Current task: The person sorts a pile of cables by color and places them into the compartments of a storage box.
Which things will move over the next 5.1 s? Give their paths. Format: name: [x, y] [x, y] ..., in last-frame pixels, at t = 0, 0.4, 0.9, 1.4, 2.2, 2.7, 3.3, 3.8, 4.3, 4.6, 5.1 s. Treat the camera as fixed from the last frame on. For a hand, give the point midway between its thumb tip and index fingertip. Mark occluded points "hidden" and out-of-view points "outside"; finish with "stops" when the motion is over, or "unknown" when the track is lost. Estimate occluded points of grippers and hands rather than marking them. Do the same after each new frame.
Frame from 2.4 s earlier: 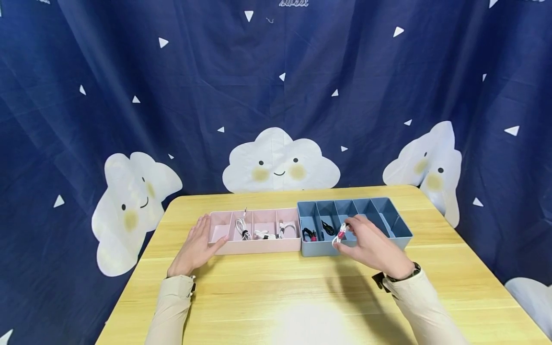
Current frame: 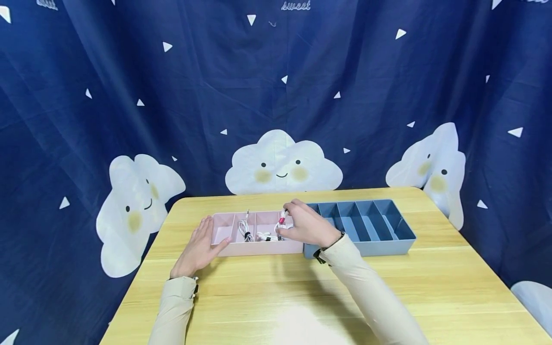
white cable with red tie: [281, 220] [272, 220] [260, 222] [250, 224] [240, 226] [235, 228] [230, 227] [229, 226] stops
right hand: [280, 223] [269, 220] [258, 222] [248, 226] [238, 230] [233, 233] [228, 234] [227, 234] stops

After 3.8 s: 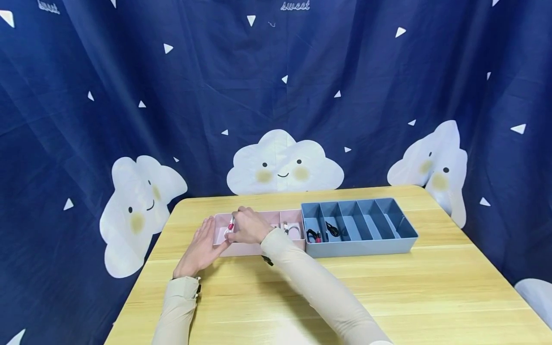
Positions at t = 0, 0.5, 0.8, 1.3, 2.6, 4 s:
white cable with red tie: [230, 226] [229, 227] [228, 227] [226, 227] [225, 229] [223, 237]

